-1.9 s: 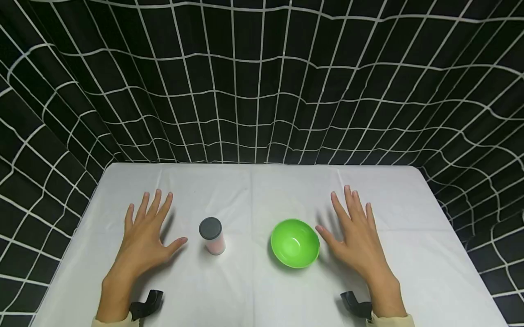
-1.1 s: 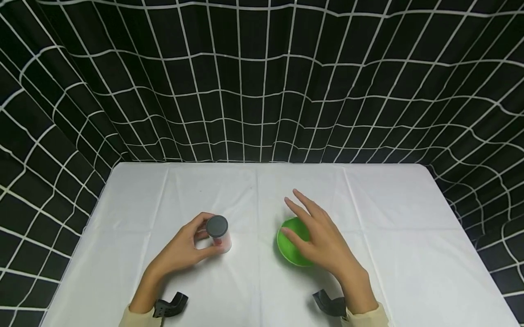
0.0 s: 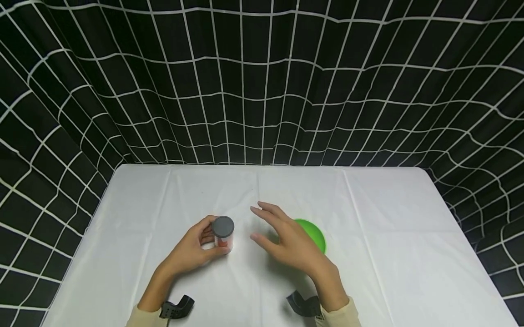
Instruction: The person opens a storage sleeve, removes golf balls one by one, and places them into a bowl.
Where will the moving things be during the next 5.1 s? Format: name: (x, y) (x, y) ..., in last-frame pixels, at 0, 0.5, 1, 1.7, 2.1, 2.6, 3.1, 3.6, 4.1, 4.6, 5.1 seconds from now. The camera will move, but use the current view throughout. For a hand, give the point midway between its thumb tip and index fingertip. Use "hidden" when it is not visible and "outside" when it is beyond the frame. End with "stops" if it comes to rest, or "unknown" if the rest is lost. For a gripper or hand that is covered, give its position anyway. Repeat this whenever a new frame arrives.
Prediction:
clear plastic storage sleeve: (224, 240) (230, 234) (231, 231) (230, 231) (228, 232) (226, 232) (226, 232) (218, 224) (217, 225) (217, 224) (222, 228)
round dark gray cap: (223, 226) (249, 229) (254, 228) (253, 232) (253, 231) (251, 232) (252, 230) (254, 221) (239, 239) (239, 247) (239, 249)
blue golf ball: hidden (238, 232) (242, 229) (242, 230) (240, 231) (239, 231) (240, 231) (228, 222) (227, 222) (228, 221) (233, 225)
orange golf ball: hidden (228, 235) (229, 232) (227, 232) (225, 233) (224, 232) (224, 232) (212, 226) (211, 226) (211, 225) (216, 229)
orange golf ball: hidden (216, 239) (216, 235) hidden hidden hidden hidden (199, 230) (198, 230) (198, 231) (203, 234)
left hand: (242, 230) (252, 228) (252, 226) (249, 225) (247, 226) (246, 225) (246, 225) (236, 218) (234, 220) (235, 220) (240, 224)
right hand: (263, 216) (263, 220) (263, 224) (263, 229) (261, 229) (260, 229) (261, 226) (262, 214) (249, 233) (250, 239) (252, 243)

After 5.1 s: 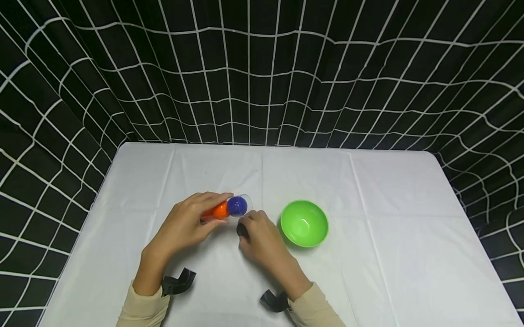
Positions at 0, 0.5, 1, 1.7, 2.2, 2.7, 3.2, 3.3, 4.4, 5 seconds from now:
clear plastic storage sleeve: (226, 209) (225, 208) (227, 206) (232, 206) (232, 205) (232, 205) (232, 204) (232, 204) (222, 198) (222, 199)
blue golf ball: (237, 206) (238, 205) (242, 203) (248, 207) (259, 209) (275, 202) (294, 204) (296, 203) (304, 210) (303, 214)
orange golf ball: (220, 210) (221, 209) (221, 206) (227, 207) (236, 206) (227, 205) (228, 204) (228, 204) (217, 199) (217, 199)
orange golf ball: (207, 214) (206, 213) (206, 210) (211, 202) (217, 204) (211, 201) (211, 200) (211, 200) hidden hidden
left hand: (244, 205) (242, 204) (244, 202) (247, 202) (246, 202) (247, 203) (247, 203) (247, 202) (237, 196) (238, 197)
right hand: (256, 225) (256, 212) (273, 203) (273, 204) (271, 205) (285, 200) (301, 202) (302, 202) (309, 207) (307, 211)

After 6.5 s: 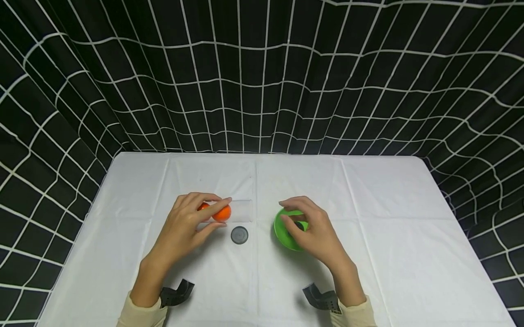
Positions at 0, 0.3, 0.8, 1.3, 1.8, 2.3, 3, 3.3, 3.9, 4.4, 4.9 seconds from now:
orange golf ball: (222, 212) (223, 213) (222, 213) (225, 213) (245, 214) (256, 214) (284, 210) (288, 212) (293, 214) stops
orange golf ball: (204, 210) (205, 211) (205, 210) (206, 210) (225, 213) (227, 212) (205, 215) (205, 215) (205, 214) (202, 214) (201, 212)
right hand: (290, 208) (280, 209) (271, 210) (266, 211) (264, 210) (269, 209) (293, 207) (295, 209) (298, 211) stops

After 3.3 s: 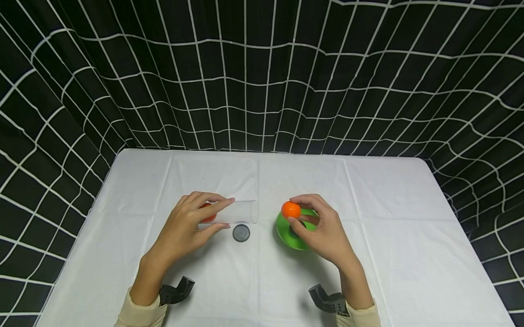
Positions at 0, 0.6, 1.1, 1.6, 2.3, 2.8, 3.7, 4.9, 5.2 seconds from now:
orange golf ball: (208, 213) (208, 212) (205, 211) (204, 210) (206, 212) (206, 211) (205, 211) (222, 208) (245, 211)
right hand: (297, 208) (301, 211) (300, 211) (302, 212) (296, 208) (293, 207) (284, 207) (267, 209) (266, 209)

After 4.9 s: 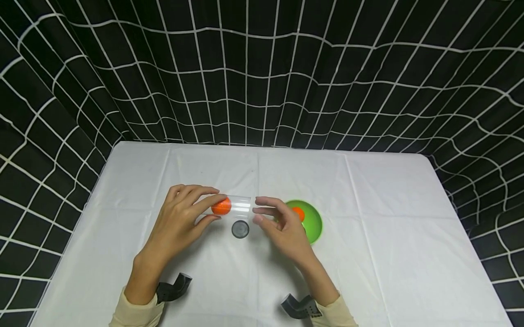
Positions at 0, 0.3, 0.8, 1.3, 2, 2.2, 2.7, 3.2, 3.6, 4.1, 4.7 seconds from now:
clear plastic storage sleeve: (224, 204) (223, 205) (221, 204) (221, 203) (221, 202) (221, 203) (220, 202) (216, 200) (214, 204) (205, 207) (202, 210)
orange golf ball: (222, 205) (245, 208) (265, 209) (286, 202) (291, 213) (291, 216) (287, 222) stops
left hand: (237, 204) (238, 203) (236, 201) (235, 201) (236, 200) (236, 201) (235, 200) (233, 197) (234, 201) (226, 205) (225, 210)
right hand: (267, 206) (267, 206) (273, 205) (292, 199) (296, 211) (295, 214) (302, 206) (309, 202) stops

